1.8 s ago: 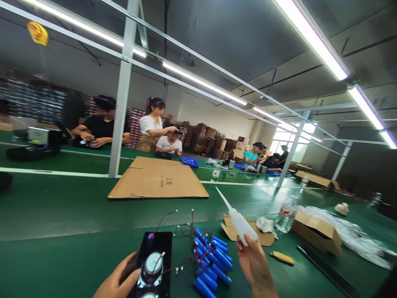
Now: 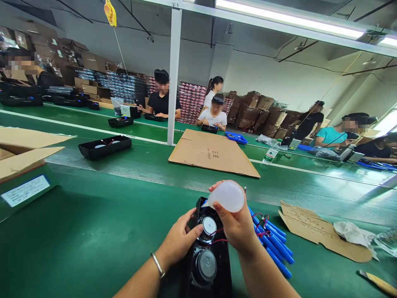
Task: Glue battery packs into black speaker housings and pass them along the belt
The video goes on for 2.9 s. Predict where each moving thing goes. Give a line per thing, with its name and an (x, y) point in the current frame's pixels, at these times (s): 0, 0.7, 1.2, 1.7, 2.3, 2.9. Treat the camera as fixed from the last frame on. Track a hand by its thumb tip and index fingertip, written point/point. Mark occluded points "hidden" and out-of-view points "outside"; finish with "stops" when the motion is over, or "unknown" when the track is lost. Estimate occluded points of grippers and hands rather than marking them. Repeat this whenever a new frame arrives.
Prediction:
black speaker housing: (208, 250) (208, 251) (207, 248) (203, 245) (200, 249) (199, 250)
left hand: (201, 225)/(194, 210) (202, 225)/(195, 209) (200, 226)/(195, 210) (191, 227)/(193, 212) (188, 228)/(196, 217) (189, 226)/(198, 221)

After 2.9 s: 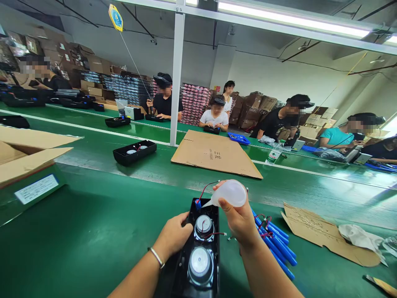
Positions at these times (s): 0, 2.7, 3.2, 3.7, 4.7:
translucent white glue bottle: (229, 195) hidden hidden (371, 281) (371, 281)
black speaker housing: (201, 250) (208, 187) (220, 142) stops
black speaker housing: (135, 152) (135, 152) (135, 152) (169, 143) hidden
left hand: (191, 225)/(200, 221) (151, 211)/(154, 204) (149, 187)/(151, 182) (159, 163)/(153, 163) unknown
right hand: (220, 199)/(223, 186) (208, 204)/(209, 198) (206, 179)/(204, 170) (300, 251)/(298, 240) (299, 250)/(299, 240)

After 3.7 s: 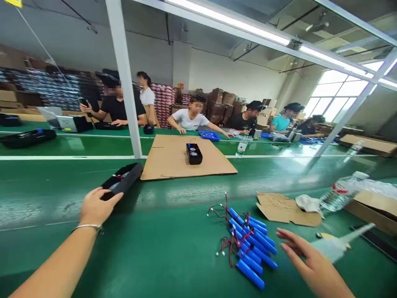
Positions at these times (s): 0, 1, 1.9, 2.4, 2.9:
black speaker housing: (120, 182) hidden hidden hidden outside
blue battery pack with wires: hidden (279, 240) (282, 239) (292, 237) (203, 224)
right hand: (283, 248)/(277, 233) (280, 244)/(278, 231) (280, 239)/(274, 230) (294, 238)/(292, 229) (209, 228)/(208, 213)

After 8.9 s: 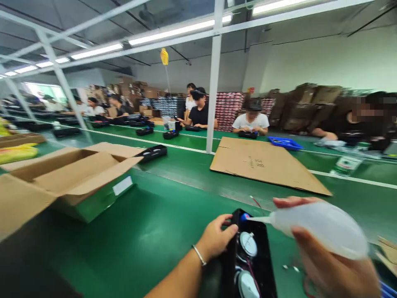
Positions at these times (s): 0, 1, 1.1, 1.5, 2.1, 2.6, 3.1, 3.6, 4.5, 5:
translucent white glue bottle: hidden (276, 219) (276, 220) (277, 221) (276, 221) (272, 222) (272, 218) (273, 216) outside outside
black speaker housing: (249, 261) (255, 262) (255, 263) (255, 262) (254, 263) (247, 263) (244, 264) (242, 263) (244, 268) (246, 270)
blue battery pack with wires: (244, 218) (245, 214) (245, 214) (245, 214) (245, 214) (240, 216) (236, 215) stops
left hand: (237, 227)/(233, 217) (237, 225)/(232, 216) (237, 224)/(232, 216) (238, 225)/(232, 216) (237, 224)/(232, 216) (232, 222)/(232, 216) (229, 226)/(231, 218) (227, 225)/(232, 219) (231, 221)/(228, 215) (231, 220)/(228, 216)

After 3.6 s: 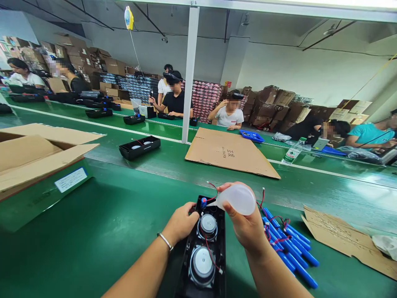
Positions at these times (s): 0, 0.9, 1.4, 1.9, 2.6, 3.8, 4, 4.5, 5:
translucent white glue bottle: (236, 199) (335, 248) (387, 292) outside stops
black speaker housing: (205, 247) (202, 239) (200, 237) (202, 222) (225, 126) stops
black speaker housing: (140, 147) (140, 147) (140, 147) (140, 147) (140, 147) (189, 146) (199, 149) (253, 219) (253, 272)
blue battery pack with wires: (203, 203) (204, 201) (204, 201) (199, 190) hidden hidden hidden hidden hidden
blue battery pack with wires: hidden hidden hidden hidden hidden hidden hidden (303, 246) (269, 227)
left hand: (196, 213)/(201, 207) (200, 208)/(198, 203) (200, 207)/(198, 204) (187, 195)/(190, 198) (192, 197)/(189, 200) (169, 167)/(169, 164) (178, 173)/(175, 166) (205, 249)/(209, 237) (226, 270)/(219, 262)
right hand: (224, 202)/(229, 188) (371, 263)/(327, 237) outside/(375, 267) unknown

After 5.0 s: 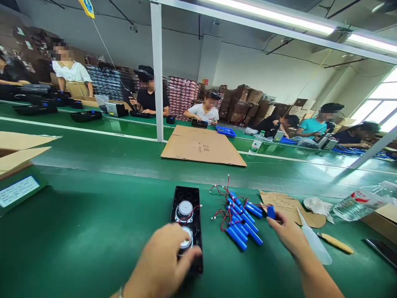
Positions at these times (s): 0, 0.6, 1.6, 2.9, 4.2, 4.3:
translucent white glue bottle: (315, 243) (315, 243) (315, 243) (316, 216) (197, 186) (197, 186)
black speaker housing: (185, 228) (180, 231) (178, 232) (180, 224) (175, 235) (175, 235)
blue battery pack with wires: (231, 207) (193, 191) (182, 191) stops
left hand: (190, 244)/(185, 241) (177, 216)/(176, 200) (177, 218)/(176, 200) (175, 212)/(175, 200) (177, 217)/(177, 201) (177, 218)/(177, 201)

